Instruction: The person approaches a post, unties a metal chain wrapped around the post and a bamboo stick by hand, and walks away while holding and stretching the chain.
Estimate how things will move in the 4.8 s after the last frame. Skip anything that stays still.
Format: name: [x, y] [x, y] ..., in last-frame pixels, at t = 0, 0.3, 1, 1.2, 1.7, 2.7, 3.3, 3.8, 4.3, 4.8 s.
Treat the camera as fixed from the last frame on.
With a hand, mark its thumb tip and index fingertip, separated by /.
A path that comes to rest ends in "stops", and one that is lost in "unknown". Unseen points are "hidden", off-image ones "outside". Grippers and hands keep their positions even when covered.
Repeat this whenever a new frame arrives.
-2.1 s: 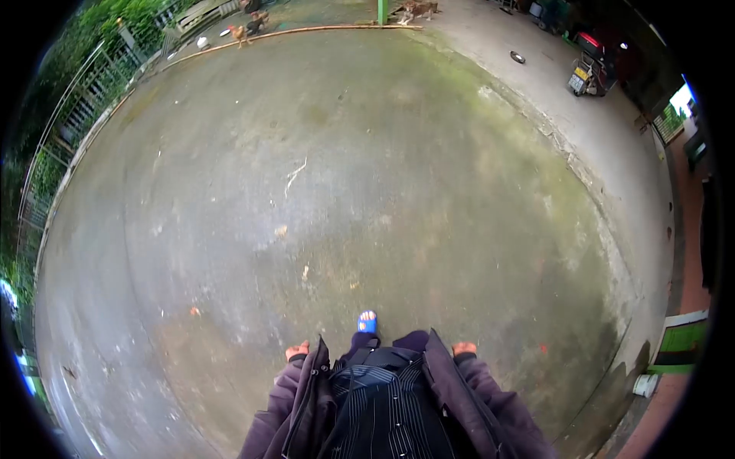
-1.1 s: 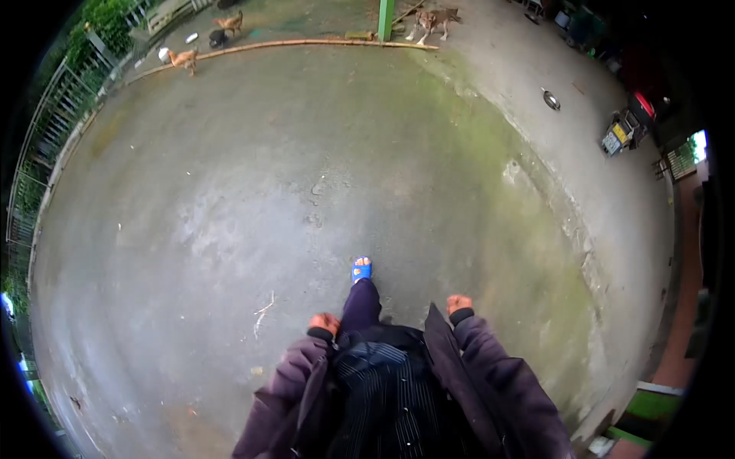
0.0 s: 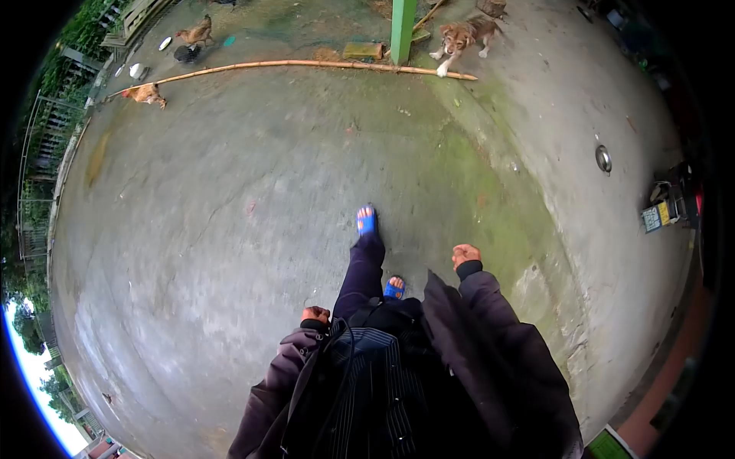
metal chain: hidden hidden [402, 74] [402, 74] [402, 74] [402, 74] [414, 68] [419, 64] [420, 67] [419, 70]
left hand: [329, 311]/[328, 315] [329, 218]/[328, 223] [357, 106]/[357, 111] [369, 78]/[369, 83] [375, 70]/[375, 75] [412, 72]/[413, 73] [420, 69]/[421, 72] [421, 62]/[417, 58] stops
right hand: [455, 249]/[453, 250] [452, 201]/[449, 204] [431, 98]/[432, 101] [431, 70]/[431, 71] [410, 68]/[411, 70] [427, 54]/[427, 52] [425, 61]/[424, 62] stops

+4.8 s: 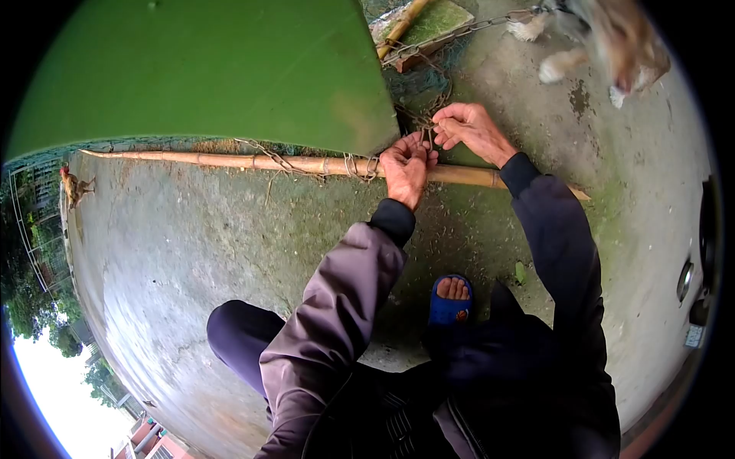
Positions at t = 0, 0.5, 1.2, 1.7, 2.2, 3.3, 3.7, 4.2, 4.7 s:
metal chain: [425, 133] [417, 146] [420, 151] [416, 156] [414, 154] [390, 158] [359, 160] [353, 156] [343, 163]
left hand: [424, 145]/[423, 135] [417, 160]/[411, 140] [415, 156]/[410, 145] [412, 156]/[412, 153] [412, 153]/[413, 148] [294, 121]/[305, 107] [341, 92]/[341, 92] [305, 116]/[309, 116] [271, 190]/[276, 190]
right hand: [441, 120]/[436, 121] [432, 152]/[420, 137] [434, 154]/[425, 141] [429, 164]/[423, 152] [425, 167]/[420, 157] [357, 42]/[361, 53] [332, 33]/[333, 41] [415, 52]/[411, 50] [413, 143]/[410, 143]

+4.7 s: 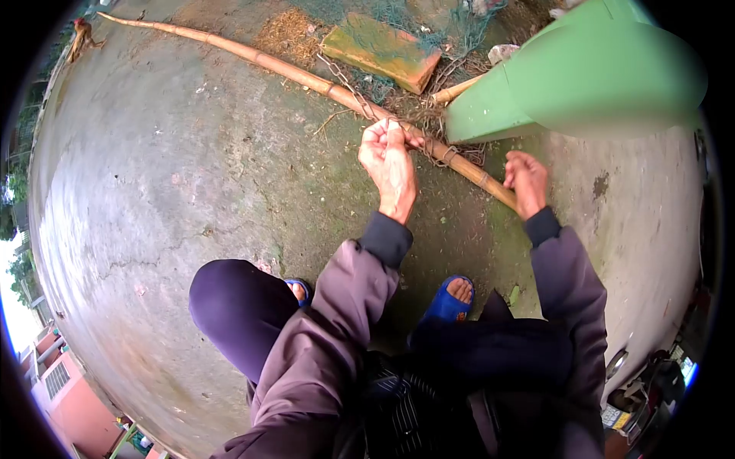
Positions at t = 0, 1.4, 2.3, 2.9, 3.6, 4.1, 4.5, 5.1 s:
metal chain: [434, 138] [432, 142] [449, 149] [453, 149] [468, 157] [479, 167] [489, 178] [465, 160]
left hand: [393, 122]/[396, 125] [395, 124]/[391, 127] [434, 152]/[428, 136] [438, 148]/[428, 142] [434, 131]/[429, 131] [434, 131]/[429, 129] [430, 127]/[418, 125] [433, 127]/[420, 136]
right hand: [512, 157]/[508, 155] [454, 164]/[451, 142] [500, 166]/[499, 162] [514, 167]/[512, 165] [549, 206]/[548, 201] [589, 231]/[589, 224] [587, 281]/[590, 273] [523, 303]/[524, 298]

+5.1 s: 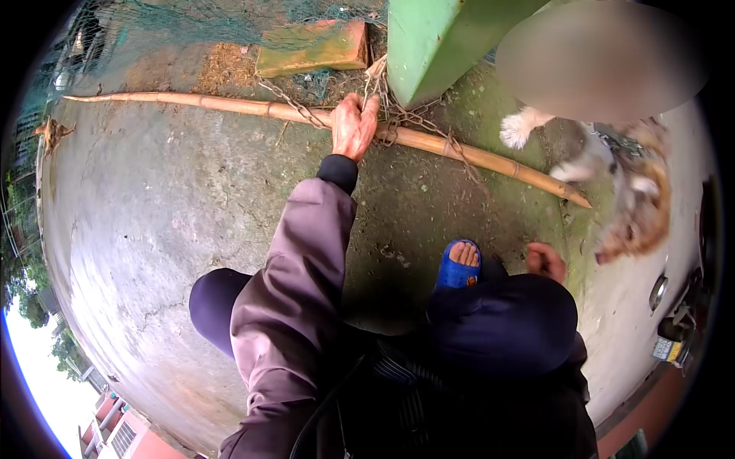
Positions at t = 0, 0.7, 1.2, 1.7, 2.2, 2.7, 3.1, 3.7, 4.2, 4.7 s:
metal chain: [413, 120] [368, 103] [361, 120] [324, 123] [385, 87] [350, 25] [351, 63] [345, 76] [365, 94] [326, 84]
long bamboo stick: [301, 115] [304, 106] [304, 120] [282, 108] [309, 107] [286, 69] [273, 88] stops
left hand: [369, 99]/[361, 113] [384, 104]/[378, 120] [394, 128]/[388, 134] [374, 120]/[374, 139] [393, 105]/[390, 121] [350, 29]/[344, 45] [339, 59]/[333, 71] [347, 87]/[346, 92] [372, 126]/[371, 113] [353, 108]/[356, 106]
right hand: [529, 254]/[528, 248] [624, 212]/[607, 176] unknown

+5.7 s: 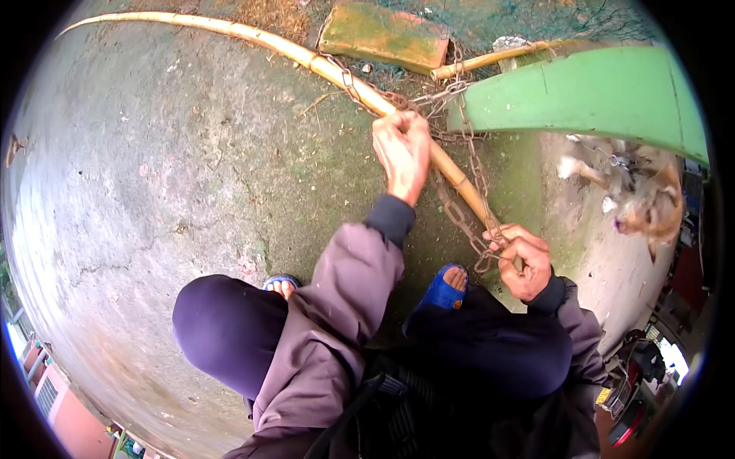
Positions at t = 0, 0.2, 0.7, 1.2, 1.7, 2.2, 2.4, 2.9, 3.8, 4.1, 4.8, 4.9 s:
metal chain: [462, 155] [466, 141] [477, 141] [465, 162] [454, 147] [437, 137] [437, 117] [438, 122] [454, 133] [455, 158] [529, 207] [516, 201]
left hand: [422, 121]/[423, 124] [456, 158]/[452, 152] [540, 282]/[534, 274] [457, 84]/[451, 87] [443, 79]/[443, 81] [436, 67]/[426, 71] [401, 53]/[392, 48] [346, 87]/[337, 89] [277, 84]/[301, 78] [316, 77]/[329, 84] [448, 151]/[442, 129] [447, 151]/[442, 128]
right hand: [504, 259]/[509, 260] [507, 227]/[509, 231] [515, 217]/[524, 227] [461, 296]/[485, 286] [439, 290]/[459, 282] [432, 276]/[445, 271] [444, 245]/[456, 246] [446, 215]/[459, 216] [471, 197]/[484, 200] [495, 282]/[510, 284] [632, 410]/[644, 387] [631, 388]/[633, 375]

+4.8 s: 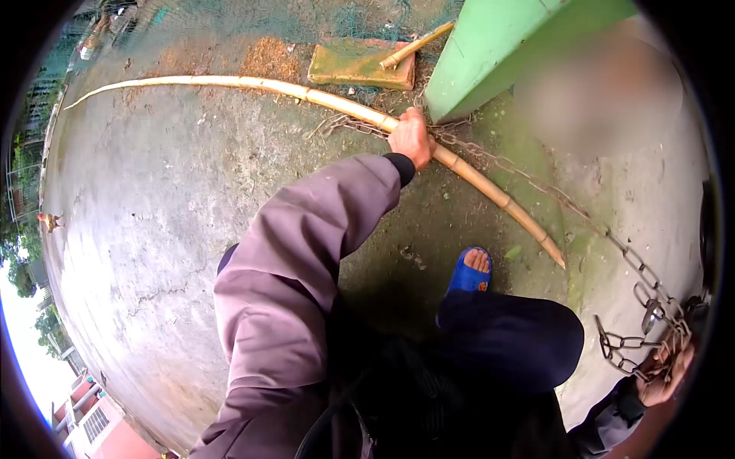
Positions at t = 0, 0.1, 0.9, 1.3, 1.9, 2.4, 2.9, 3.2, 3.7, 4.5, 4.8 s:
metal chain: [494, 161] [492, 163] [601, 367] [411, 127] [412, 96] [411, 102] [398, 155] [408, 158] [427, 167] [386, 148] [402, 161]
long bamboo stick: [339, 104] [338, 104] [312, 92] [338, 98] [350, 85] [345, 83] [331, 144] [334, 146] [392, 172] [369, 146] [364, 129]
left hand: [427, 139]/[416, 121] [427, 139]/[417, 121] [387, 127]/[394, 120] [353, 112]/[355, 109] [403, 84]/[414, 94] [393, 84]/[400, 91] [396, 146]/[392, 138] [387, 169]/[381, 160] [385, 152]/[375, 145] [389, 124]/[377, 122] [391, 130]/[389, 132]
right hand: [679, 369]/[688, 337] [679, 346]/[679, 329] [627, 377]/[621, 381] [577, 318]/[576, 322] [485, 205]/[487, 197] [468, 154]/[476, 123] [446, 200]/[451, 193] [456, 198]/[458, 196] [547, 313]/[552, 316] [529, 324]/[532, 331] [527, 328]/[524, 327]

